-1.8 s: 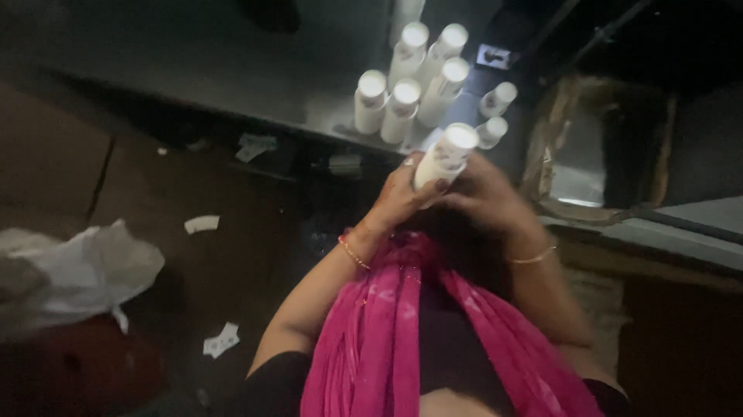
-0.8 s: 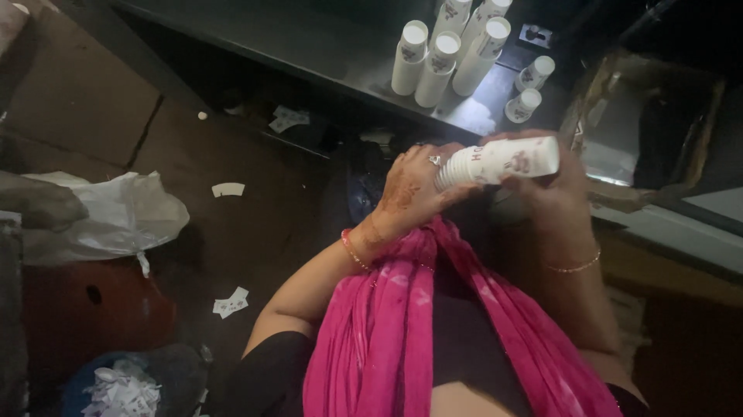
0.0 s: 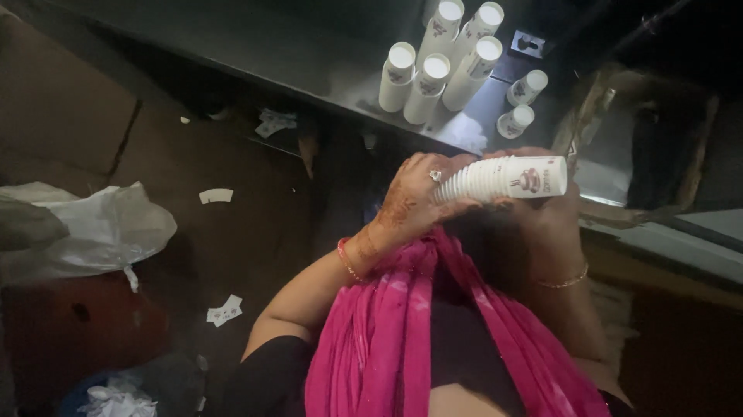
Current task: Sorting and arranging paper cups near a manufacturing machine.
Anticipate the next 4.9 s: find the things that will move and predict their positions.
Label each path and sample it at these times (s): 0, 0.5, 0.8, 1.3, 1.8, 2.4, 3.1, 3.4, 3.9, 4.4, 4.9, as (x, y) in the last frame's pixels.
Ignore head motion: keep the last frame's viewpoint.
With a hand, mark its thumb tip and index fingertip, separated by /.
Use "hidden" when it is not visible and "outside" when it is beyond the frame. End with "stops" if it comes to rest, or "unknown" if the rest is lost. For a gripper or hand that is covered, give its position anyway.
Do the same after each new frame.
stack of printed white paper cups: (502, 180) (503, 176) (505, 182) (525, 178) (548, 180) (558, 181) (453, 128) (445, 118) stops
left hand: (476, 207)/(470, 160) (470, 205)/(470, 159) (471, 208)/(474, 161) (468, 206)/(469, 158) (478, 210)/(473, 158) (477, 203)/(479, 153) (421, 179)/(420, 161) (406, 182)/(406, 173) (390, 190)/(389, 190) (387, 177)/(386, 177) (388, 177)/(387, 179)
right hand: (502, 182)/(514, 156) (508, 192)/(523, 152) (492, 206)/(524, 155) (506, 185)/(509, 164) (529, 191)/(549, 155) (528, 197)/(557, 158) (441, 150)/(452, 123) (435, 142)/(446, 114) (510, 91)/(513, 73) outside (477, 23)/outside

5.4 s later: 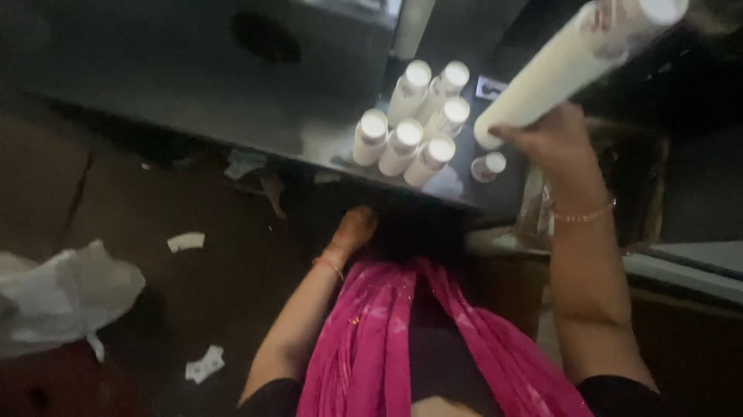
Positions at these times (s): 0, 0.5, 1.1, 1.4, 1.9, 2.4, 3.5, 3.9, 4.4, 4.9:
stack of printed white paper cups: (430, 162) (430, 162) (430, 162) (430, 162) (430, 162) (468, 157) (476, 149) (482, 144) stops
tall stack of printed paper cups: (569, 67) (477, 180) (483, 190) (487, 179) (461, 187) (501, 163) (513, 138) (519, 133) stops
stack of printed white paper cups: hidden hidden hidden hidden (584, 179) (569, 173) (559, 97) (523, 97) (611, 153) (442, 174)
stack of printed white paper cups: (447, 119) (447, 119) (447, 119) (447, 119) (447, 119) (476, 124) (490, 107) stops
left hand: (376, 218)/(374, 216) (411, 207)/(413, 200) (464, 206)/(458, 212) (465, 197)/(467, 213) (453, 206)/(434, 205) (461, 186)/(446, 194) (468, 192)/(470, 189) (466, 192)/(464, 192) (424, 331)/(444, 322) (439, 331)/(449, 318)
right hand: (489, 132)/(502, 104) (446, 214)/(454, 178) (476, 208)/(485, 173) (472, 200)/(480, 173) (535, 199)/(577, 163) (527, 188)/(560, 162) (526, 124)/(547, 93) (504, 115)/(515, 91) (550, 170)/(572, 129) (431, 199)/(433, 175)

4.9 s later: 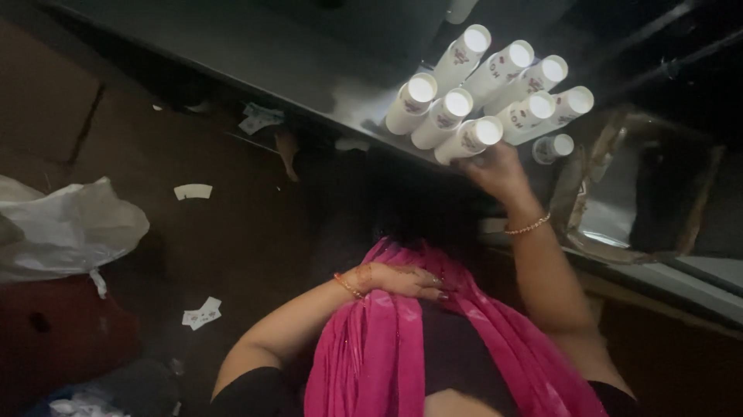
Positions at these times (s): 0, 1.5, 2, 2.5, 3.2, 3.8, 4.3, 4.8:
stack of printed white paper cups: (469, 140) (489, 95) stops
long stack of white paper cups: hidden hidden hidden hidden (439, 183) (525, 144) (539, 140) (532, 144)
left hand: (440, 300)/(450, 289) (389, 193)/(384, 195) (396, 181)/(391, 180) (403, 170)/(397, 168) (374, 103)/(409, 96) (463, 178)/(456, 152) (438, 174)/(441, 164) (441, 176)/(459, 157)
right hand: (454, 165)/(461, 139) (576, 57)/(593, 43) unknown

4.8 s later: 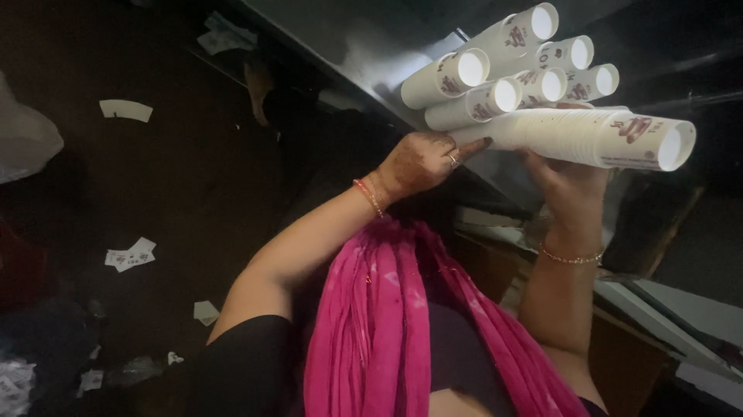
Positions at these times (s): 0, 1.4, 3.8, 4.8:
long stack of white paper cups: (569, 137) (510, 103) stops
stack of printed white paper cups: hidden (530, 149) (578, 144) (578, 144)
left hand: (459, 151)/(489, 134) (466, 165)/(488, 153) (372, 150)/(369, 150) (507, 183)/(506, 176)
right hand: (517, 149)/(556, 110) (495, 170)/(511, 148) unknown

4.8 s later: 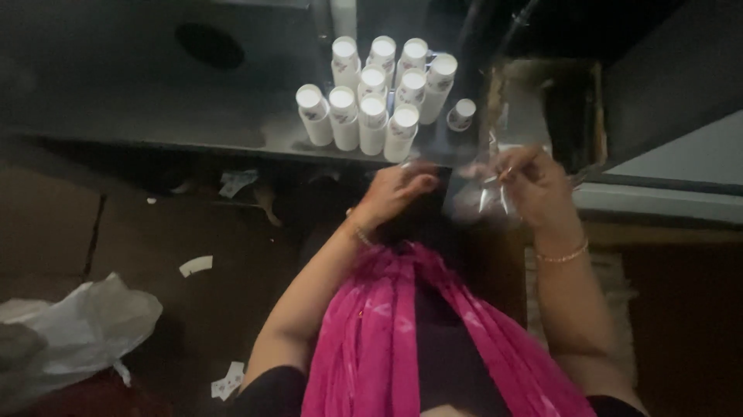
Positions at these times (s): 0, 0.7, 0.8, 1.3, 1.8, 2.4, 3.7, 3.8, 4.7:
stack of printed white paper cups: (401, 133) (401, 133) (401, 133) (401, 133) (407, 154) (416, 226) hidden hidden hidden
clear plastic sleeve: (482, 191) (474, 208) (460, 204) (447, 217) (446, 135) (422, 214) hidden hidden hidden
clear plastic sleeve: hidden hidden hidden hidden hidden hidden (528, 134) (527, 134) (424, 229)
left hand: (426, 177)/(430, 171) (423, 202)/(421, 201) (420, 196)/(425, 187) (428, 207)/(428, 198) (388, 163)/(390, 158) (420, 188)/(425, 178) (420, 194)/(423, 191) (422, 192)/(426, 190) (423, 199)/(415, 201)
right hand: (502, 172)/(509, 171) (440, 199)/(433, 191) (447, 200)/(440, 200) (423, 178)/(426, 180) (425, 147)/(425, 143) (439, 177)/(432, 174) (546, 116)/(541, 107) (550, 112)/(546, 108) (434, 119)/(439, 104)

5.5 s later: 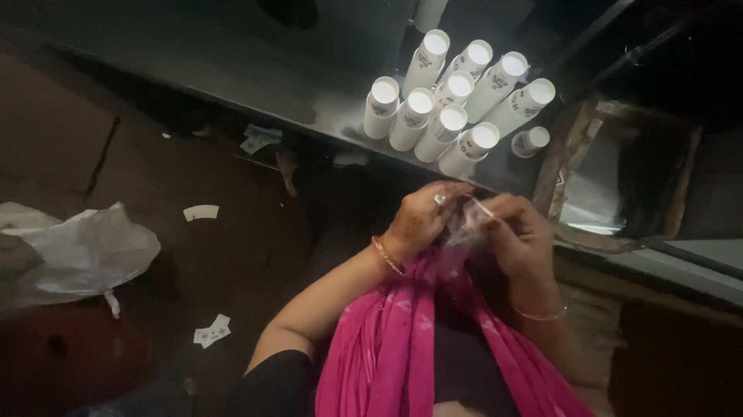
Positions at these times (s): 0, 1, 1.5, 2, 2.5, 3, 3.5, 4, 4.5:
stack of printed white paper cups: (469, 149) (463, 167) (453, 265) (492, 268) hidden hidden hidden hidden hidden
clear plastic sleeve: (467, 227) (481, 171) (453, 241) (495, 263) hidden hidden hidden hidden hidden
clear plastic sleeve: hidden hidden hidden hidden (585, 153) (597, 193) (480, 266) (465, 282) (513, 243)
left hand: (459, 201)/(468, 188) (436, 169)/(435, 165) (457, 180)/(459, 175) (483, 246)/(487, 234) (455, 215)/(454, 214) (501, 195)/(500, 187) (465, 218)/(454, 221) (455, 234)/(471, 225) (470, 219)/(472, 215)
right hand: (485, 219)/(483, 218) (472, 150)/(473, 143) (459, 206)/(459, 202) (503, 281)/(515, 271) (577, 164)/(580, 160) (615, 193)/(617, 183) (526, 148)/(538, 136) (499, 165)/(515, 153) (508, 216)/(505, 220)

